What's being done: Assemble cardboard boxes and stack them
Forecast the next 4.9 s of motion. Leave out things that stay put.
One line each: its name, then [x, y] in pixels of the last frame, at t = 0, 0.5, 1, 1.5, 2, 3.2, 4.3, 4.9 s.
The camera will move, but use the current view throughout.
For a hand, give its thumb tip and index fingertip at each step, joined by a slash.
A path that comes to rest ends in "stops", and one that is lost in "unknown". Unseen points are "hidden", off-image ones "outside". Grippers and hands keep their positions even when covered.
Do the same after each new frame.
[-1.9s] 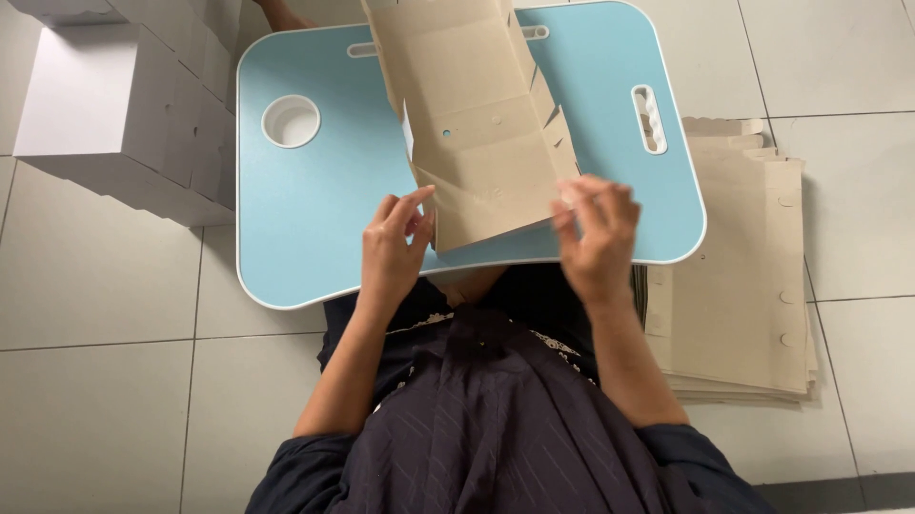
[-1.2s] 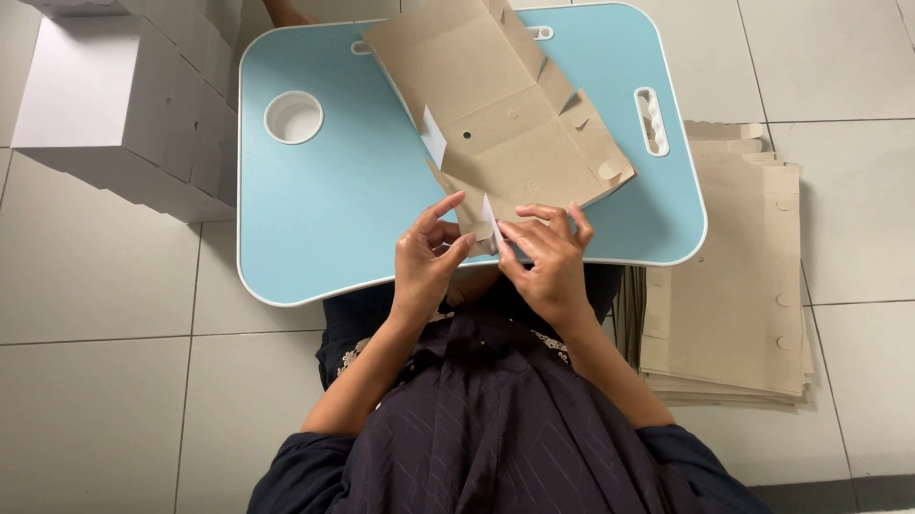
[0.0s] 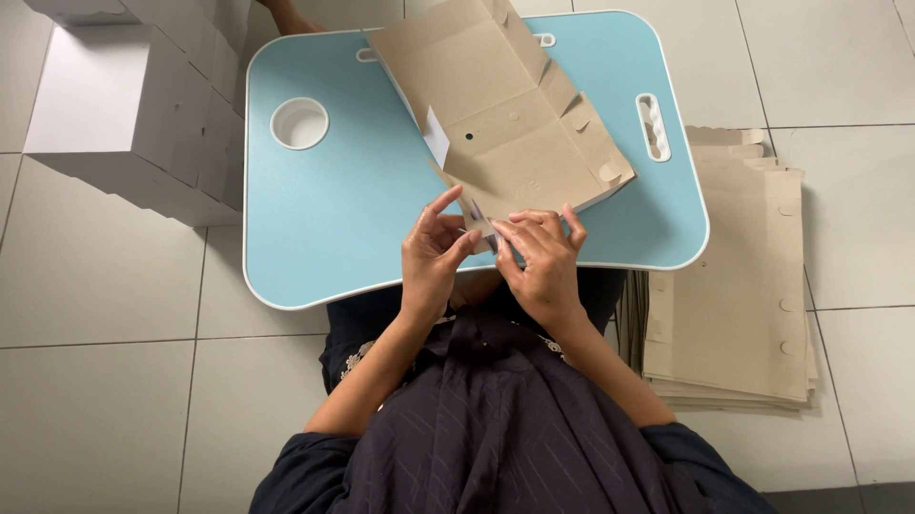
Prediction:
white folding cardboard box: [493, 126] [473, 118] [464, 113] [466, 88] [473, 88] [467, 81] [483, 81] [484, 83]
left hand: [482, 233]/[458, 187] [432, 212]/[427, 172] [501, 73]/[493, 70] [505, 54]/[520, 42] [510, 100]/[528, 76] [513, 92]/[527, 74] [411, 93]/[394, 87] [407, 98]/[397, 84]
right hand: [499, 239]/[493, 227] [463, 215]/[471, 209] [548, 92]/[565, 129] [545, 99]/[575, 118] [556, 78]/[573, 109] [545, 72]/[561, 102] [439, 82]/[441, 73] [433, 101]/[426, 86]

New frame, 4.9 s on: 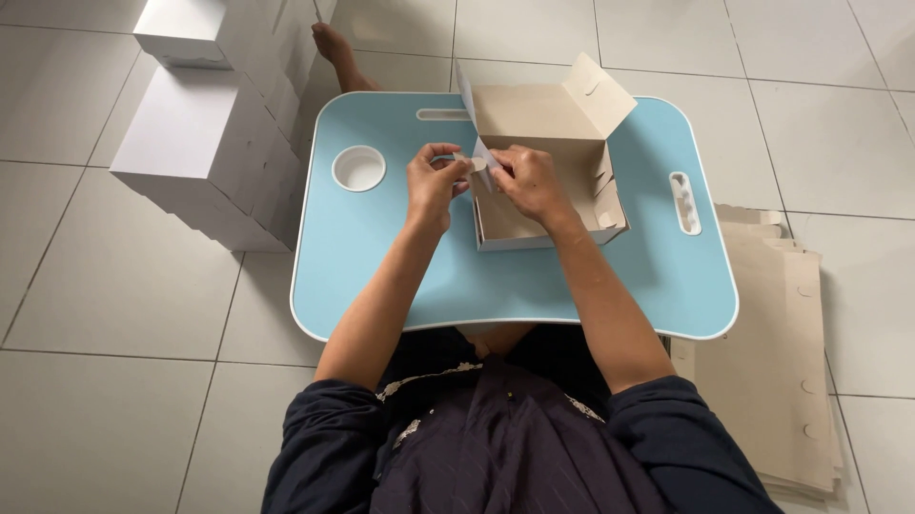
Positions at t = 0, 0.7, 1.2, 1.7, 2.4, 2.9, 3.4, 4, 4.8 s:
white folding cardboard box: [540, 157] [540, 157] [532, 164] [524, 166] [514, 160] [508, 151] [508, 156] [492, 171] [489, 163]
left hand: [468, 163]/[459, 150] [472, 168]/[459, 158] [478, 155]/[461, 161] [456, 189]/[445, 125] [452, 182]/[459, 127] [451, 159]/[457, 127] [441, 138]/[442, 121] [428, 133]/[432, 133] [586, 203]/[556, 191]
right hand: [492, 169]/[486, 154] [484, 179]/[483, 158] [471, 199]/[469, 205] [632, 125]/[635, 105] [586, 128]/[568, 119] [590, 128]/[574, 123] [589, 134]/[570, 134] [529, 171]/[589, 125] [524, 183]/[580, 133]

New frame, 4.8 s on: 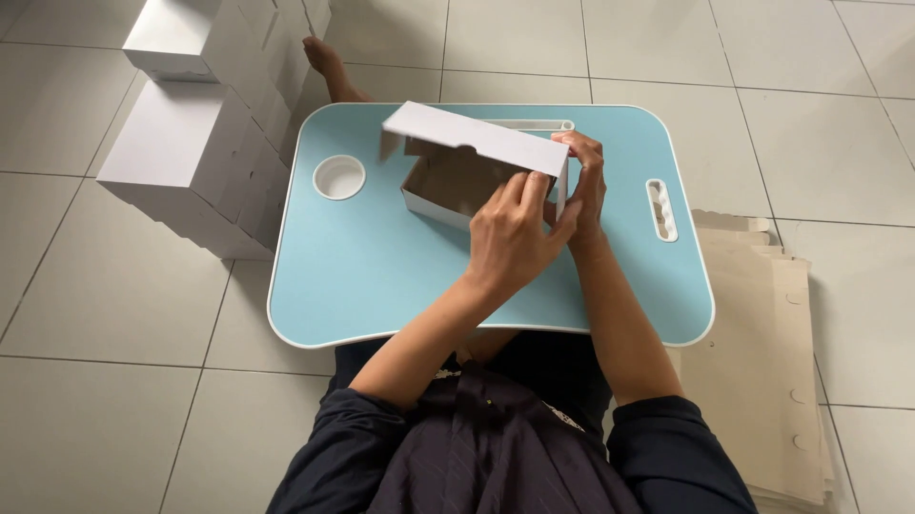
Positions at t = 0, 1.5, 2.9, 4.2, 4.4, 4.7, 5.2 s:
white folding cardboard box: [479, 168] [474, 143] [476, 167] [518, 176] [515, 176] [503, 166] [504, 160]
left hand: [573, 206]/[543, 195] [533, 157]/[543, 148] [539, 200]/[556, 161] [492, 184]/[456, 120] [486, 185]/[452, 122] [476, 170]/[432, 115] [482, 178]/[460, 130]
right hand: [515, 188]/[568, 140] [568, 157]/[558, 158] [544, 156]/[564, 163] [619, 138]/[623, 140] [601, 134]/[619, 131] [545, 199]/[537, 207] [467, 200]/[449, 222]

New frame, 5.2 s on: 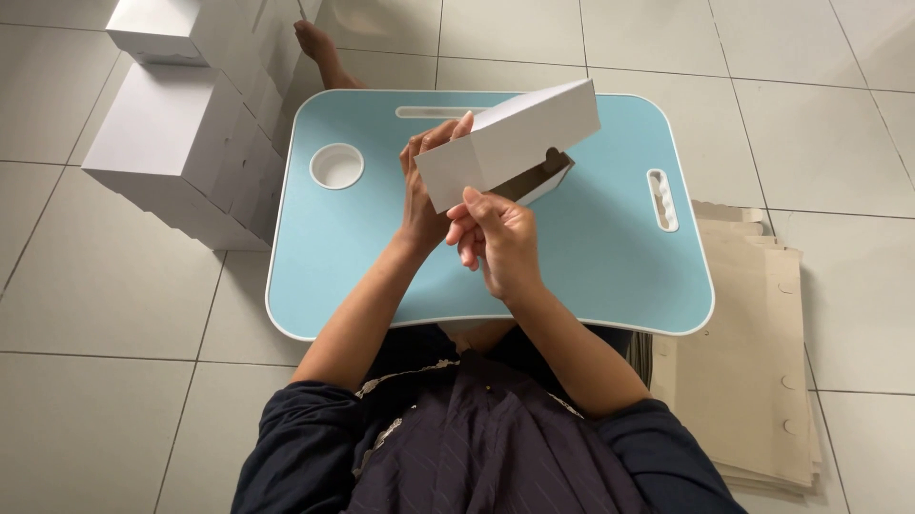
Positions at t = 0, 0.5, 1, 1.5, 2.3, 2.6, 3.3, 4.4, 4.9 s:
white folding cardboard box: [508, 150] [512, 157] [528, 150] [522, 148] [529, 144] [532, 144] [543, 144] [543, 152] [543, 134]
left hand: [484, 168]/[463, 119] [486, 175]/[464, 121] [499, 182]/[483, 132] [458, 161]/[475, 141] [455, 153]/[460, 147] [464, 156]/[462, 153] [477, 157]/[475, 163] [481, 161]/[479, 169] [482, 154]/[477, 159]
right hand: [471, 191]/[452, 213] [463, 197]/[466, 204] [491, 197]/[491, 200] [538, 158]/[541, 164] [479, 158]/[477, 154] [487, 163]/[479, 159] [499, 168]/[497, 163] [499, 166]/[494, 155] [500, 168]/[498, 154]

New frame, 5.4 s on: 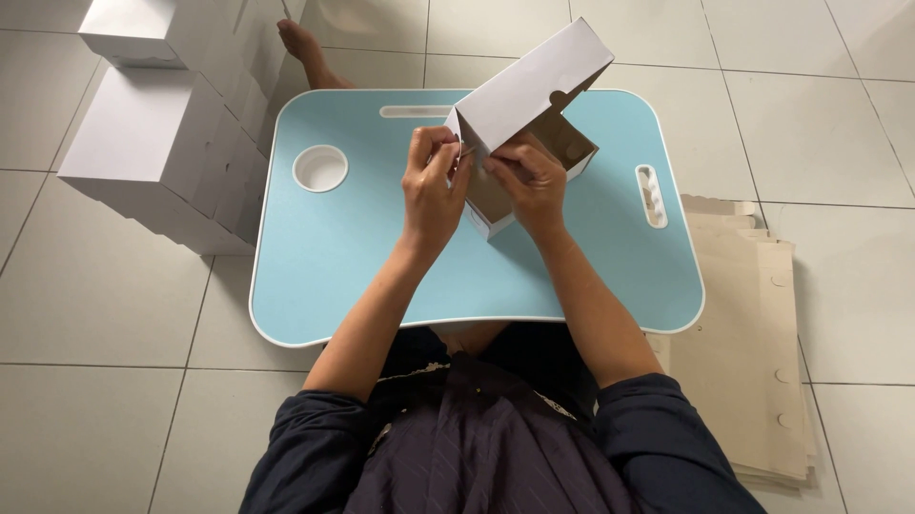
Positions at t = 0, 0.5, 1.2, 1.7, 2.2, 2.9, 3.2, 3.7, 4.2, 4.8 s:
white folding cardboard box: [526, 128] [531, 130] [537, 144] [531, 148] [499, 145] [498, 165] [495, 157] [490, 149] [498, 143] [496, 155]
left hand: [468, 152]/[465, 158] [465, 151]/[461, 157] [473, 153]/[470, 159] [502, 182]/[463, 163] [408, 133]/[405, 81] [406, 119]/[401, 82] [427, 148]/[408, 76] [414, 124]/[413, 98] [412, 121]/[416, 100] [412, 138]/[427, 105]
right hand: [487, 161]/[491, 158] [484, 160]/[489, 160] [494, 160]/[492, 150] [483, 172]/[484, 150] [506, 165]/[494, 148] [540, 158]/[552, 130] [560, 138]/[562, 144] [553, 148]/[552, 136] [575, 120]/[573, 149] [562, 124]/[558, 131]

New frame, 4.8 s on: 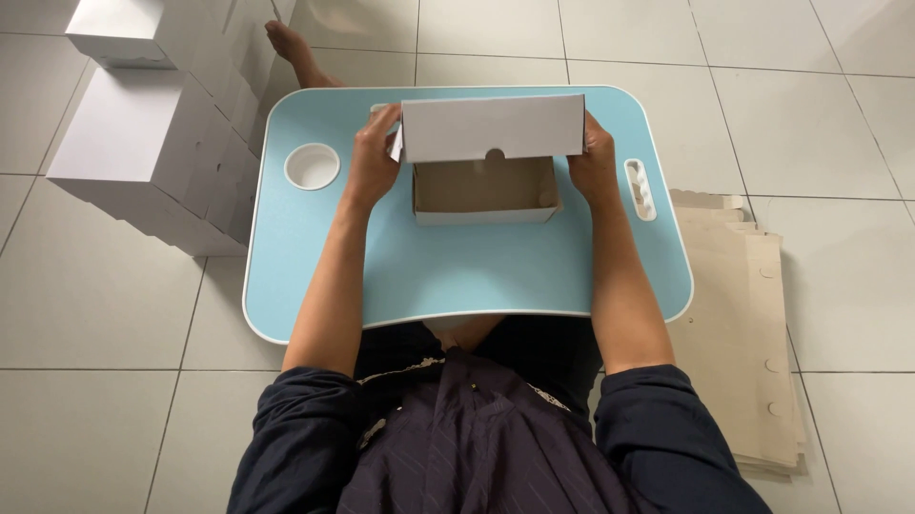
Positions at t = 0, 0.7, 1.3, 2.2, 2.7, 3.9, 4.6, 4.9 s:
white folding cardboard box: [489, 154] [488, 161] [489, 162] [480, 155] [477, 148] [74, 158] [94, 106] [94, 106]
left hand: [406, 138]/[419, 105] [366, 145]/[409, 90] [430, 212]/[448, 151] [448, 156]/[443, 123] [430, 156]/[397, 121] [33, 185]/outside [25, 132]/outside [356, 190]/[332, 140]
right hand: [554, 122]/[550, 129] [567, 127]/[566, 90] [559, 219]/[552, 203] [526, 152]/[534, 120] [534, 149]/[532, 123] [515, 131]/[503, 147] [513, 136]/[502, 150] [482, 162]/[488, 164]

